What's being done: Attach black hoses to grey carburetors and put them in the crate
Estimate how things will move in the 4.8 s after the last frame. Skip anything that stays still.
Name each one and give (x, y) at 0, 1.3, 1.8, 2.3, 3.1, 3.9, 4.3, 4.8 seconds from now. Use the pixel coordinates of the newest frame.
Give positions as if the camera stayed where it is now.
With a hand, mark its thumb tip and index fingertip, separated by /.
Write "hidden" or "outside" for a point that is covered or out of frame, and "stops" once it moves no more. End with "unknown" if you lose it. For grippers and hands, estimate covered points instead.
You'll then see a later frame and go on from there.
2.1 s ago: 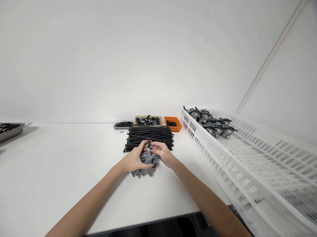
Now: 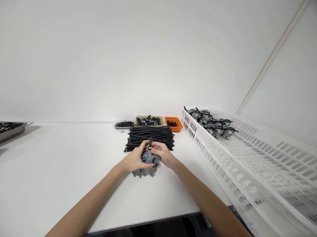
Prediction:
left hand: (153, 164)/(154, 142) (153, 163)/(152, 142) (153, 164)/(153, 141) (154, 165)/(154, 142) (153, 164)/(153, 152) (153, 164)/(155, 147) (153, 164)/(155, 144) (153, 164)/(155, 147)
right hand: (149, 149)/(147, 147) (152, 147)/(153, 147) (150, 149)/(150, 150) (150, 150)/(149, 148) (152, 150)/(152, 149) (152, 151)/(154, 150) (149, 151)/(146, 149) (152, 151)/(150, 150)

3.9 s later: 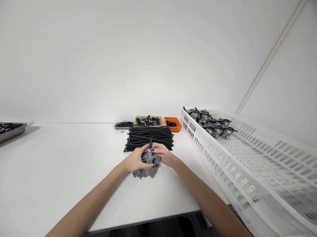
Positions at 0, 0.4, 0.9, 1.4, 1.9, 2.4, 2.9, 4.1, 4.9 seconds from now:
carburetor cap with black elbow: (151, 144) (151, 145) (151, 145) (150, 145) (150, 144) (151, 144) (151, 145) (150, 145) (149, 152)
left hand: (152, 164)/(155, 147) (152, 164)/(155, 144) (152, 164)/(155, 147) (152, 163)/(153, 151) (153, 164)/(155, 146) (153, 164)/(154, 144) (152, 164)/(154, 144) (151, 164)/(152, 143) (153, 171)/(150, 154)
right hand: (152, 151)/(153, 150) (149, 151)/(146, 149) (151, 150)/(150, 149) (151, 149)/(148, 149) (150, 150)/(148, 150) (150, 150)/(148, 150) (150, 149)/(147, 150) (151, 150)/(148, 145) (160, 141)/(157, 140)

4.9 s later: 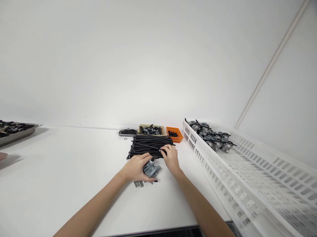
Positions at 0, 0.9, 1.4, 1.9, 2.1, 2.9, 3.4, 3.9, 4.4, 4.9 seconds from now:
grey carburetor: (150, 172) (149, 169) (148, 167) (146, 165) (146, 164) (142, 157) stops
black hose: (159, 151) (166, 130) (175, 139) (173, 149) (177, 149) (176, 149) (178, 148) (178, 149) (177, 157) (181, 161)
carburetor cap with black elbow: (152, 160) (151, 156) (149, 153) (143, 150) (140, 149) (131, 145) stops
left hand: (155, 180)/(153, 163) (154, 176)/(152, 163) (154, 172)/(152, 161) unknown
right hand: (162, 150)/(160, 149) (171, 144)/(171, 139) (177, 143)/(176, 140) (182, 138)/(183, 146) (184, 138)/(185, 147) (182, 139)/(184, 148) (159, 150)/(162, 153) (154, 156)/(159, 159) (150, 159)/(155, 161) (152, 156)/(155, 158)

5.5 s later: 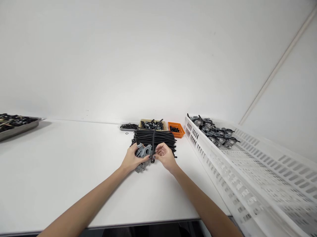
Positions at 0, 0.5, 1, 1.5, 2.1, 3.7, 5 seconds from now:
grey carburetor: (143, 156) (144, 158) (144, 159) (144, 160) (148, 162) (153, 156) (153, 156)
black hose: (154, 140) (148, 139) (153, 139) (146, 148) (137, 147) (154, 165) (157, 164)
carburetor cap with black elbow: (137, 142) (138, 145) (138, 146) (138, 148) (147, 151) hidden (147, 152)
left hand: (149, 153)/(144, 149) (149, 159)/(145, 148) (148, 160)/(146, 141) (148, 162)/(147, 141) (153, 172)/(152, 144) (150, 157)/(154, 154) (157, 162)/(155, 141)
right hand: (151, 155)/(157, 149) (151, 161)/(146, 151) (151, 162)/(153, 144) (151, 164)/(146, 148) (151, 162)/(148, 149) (158, 145)/(157, 149) (161, 147)/(159, 146)

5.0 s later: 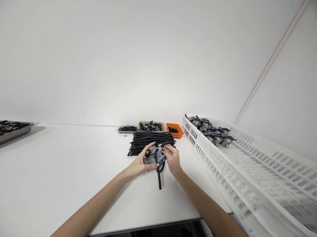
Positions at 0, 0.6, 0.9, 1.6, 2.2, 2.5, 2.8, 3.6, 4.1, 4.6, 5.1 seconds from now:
grey carburetor: (154, 157) (146, 153) (139, 149) (143, 151) (145, 151) (146, 155) (144, 154) (140, 150) (141, 153) stops
black hose: (158, 165) (153, 156) (148, 152) (150, 151) (152, 150) (152, 152) (152, 152) (148, 149) (145, 153) stops
carburetor cap with black elbow: (148, 153) (139, 153) (132, 149) (136, 151) (138, 152) (137, 153) (136, 153) hidden hidden hidden hidden
left hand: (158, 164)/(155, 142) (152, 155)/(145, 146) (147, 149)/(137, 142) (149, 151)/(141, 145) (151, 152)/(143, 144) (145, 147)/(143, 145) (144, 146)/(142, 144) (138, 143)/(137, 139) (136, 145)/(141, 143) (136, 145)/(141, 146) (135, 145)/(140, 143)
right hand: (161, 148)/(159, 147) (159, 146)/(157, 143) (155, 155)/(150, 153) (157, 155)/(154, 155) (157, 154)/(156, 155) (157, 156)/(155, 155) (156, 156)/(156, 155) (156, 157)/(152, 157) (154, 154)/(152, 144) (153, 154)/(150, 145) (150, 160)/(155, 161)

